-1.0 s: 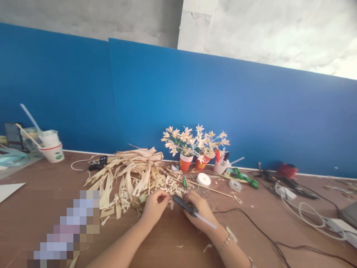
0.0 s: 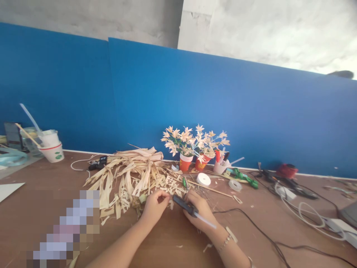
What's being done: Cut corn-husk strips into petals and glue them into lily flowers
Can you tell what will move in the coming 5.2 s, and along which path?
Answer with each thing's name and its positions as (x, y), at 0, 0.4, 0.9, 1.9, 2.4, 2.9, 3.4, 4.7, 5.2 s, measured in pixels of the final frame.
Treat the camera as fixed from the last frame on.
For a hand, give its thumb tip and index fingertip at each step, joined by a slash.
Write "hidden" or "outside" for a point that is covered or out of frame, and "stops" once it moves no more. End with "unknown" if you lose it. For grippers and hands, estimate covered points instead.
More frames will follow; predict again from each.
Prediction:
black hot glue gun: (185, 205) (185, 205) (185, 205) (185, 205) (187, 202) (201, 195) (216, 194) (218, 197) (218, 197)
right hand: (189, 209)/(188, 208) (189, 209)/(189, 208) (189, 208)/(189, 209) (189, 209)/(189, 208) (188, 204)/(189, 205) (205, 205)/(202, 196) (219, 200)/(221, 195) (171, 190)/(170, 192) (171, 191)/(171, 193)

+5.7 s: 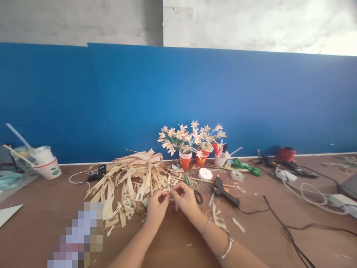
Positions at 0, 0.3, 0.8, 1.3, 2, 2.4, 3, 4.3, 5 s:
right hand: (174, 191)/(174, 193) (174, 191)/(174, 193) (175, 189)/(174, 184) (174, 187)/(174, 190) (173, 188)/(175, 193) (173, 188)/(175, 194) (173, 189)/(173, 191) (173, 191)/(174, 194) (176, 189)/(174, 191)

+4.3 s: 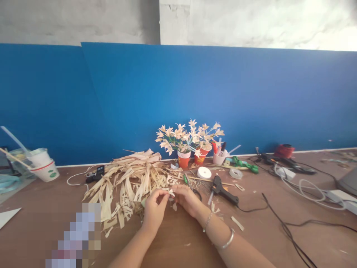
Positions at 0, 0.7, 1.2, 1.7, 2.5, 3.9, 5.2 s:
black hot glue gun: (220, 188) (220, 188) (220, 188) (217, 187) (184, 202) stops
right hand: (172, 191)/(173, 193) (174, 189)/(172, 190) (175, 183)/(173, 183) (225, 194)/(224, 188) (188, 205)/(186, 203) stops

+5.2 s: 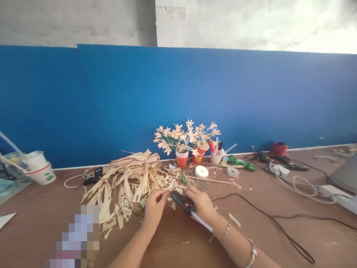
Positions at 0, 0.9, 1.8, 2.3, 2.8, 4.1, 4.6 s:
black hot glue gun: (183, 203) (186, 205) (224, 189) stops
left hand: (167, 193)/(169, 194) (171, 198)/(174, 200) (167, 191)/(168, 191) (168, 192)/(169, 191) (169, 192)/(169, 192) (173, 195)/(172, 196) (172, 194)/(172, 197)
right hand: (185, 204)/(185, 203) (187, 207)/(185, 202) (204, 187)/(201, 188) (180, 201)/(177, 200) (176, 202)/(176, 202) (177, 192)/(177, 195) (176, 193)/(177, 196)

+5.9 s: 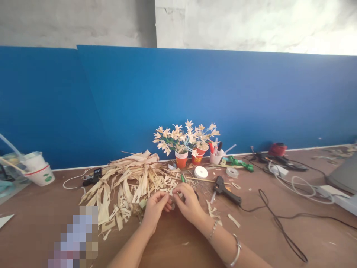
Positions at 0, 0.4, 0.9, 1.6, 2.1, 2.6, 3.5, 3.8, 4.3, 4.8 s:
small corn-husk lily flower: (171, 194) (171, 194) (171, 194) (172, 195) (171, 195) (172, 194) (178, 202) (177, 202) (175, 197) (172, 194)
left hand: (170, 195)/(170, 199) (172, 195)/(171, 200) (172, 195)/(171, 201) (173, 197)/(172, 203) (173, 197)/(173, 202) (172, 197)/(172, 200) (178, 204)/(175, 211) (177, 205)/(175, 210) (175, 200)/(173, 206) (172, 197)/(172, 201)

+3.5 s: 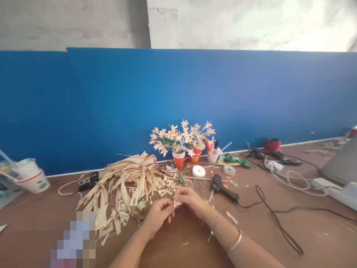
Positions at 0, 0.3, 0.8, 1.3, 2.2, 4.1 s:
black hot glue gun: (221, 187) (221, 187) (221, 187) (221, 187) (221, 187) (215, 174)
small corn-husk lily flower: (176, 203) (176, 202) (173, 197) (170, 194) (170, 195) (164, 191)
left hand: (177, 204)/(174, 212) (176, 205)/(174, 210) (174, 201)/(172, 207) (171, 198)/(171, 202) (171, 199)/(171, 203) (164, 193)/(164, 195)
right hand: (174, 199)/(176, 201) (173, 198)/(177, 201) (175, 188)/(174, 195) (169, 198)/(173, 202) (170, 195)/(174, 198) (216, 179)/(219, 175)

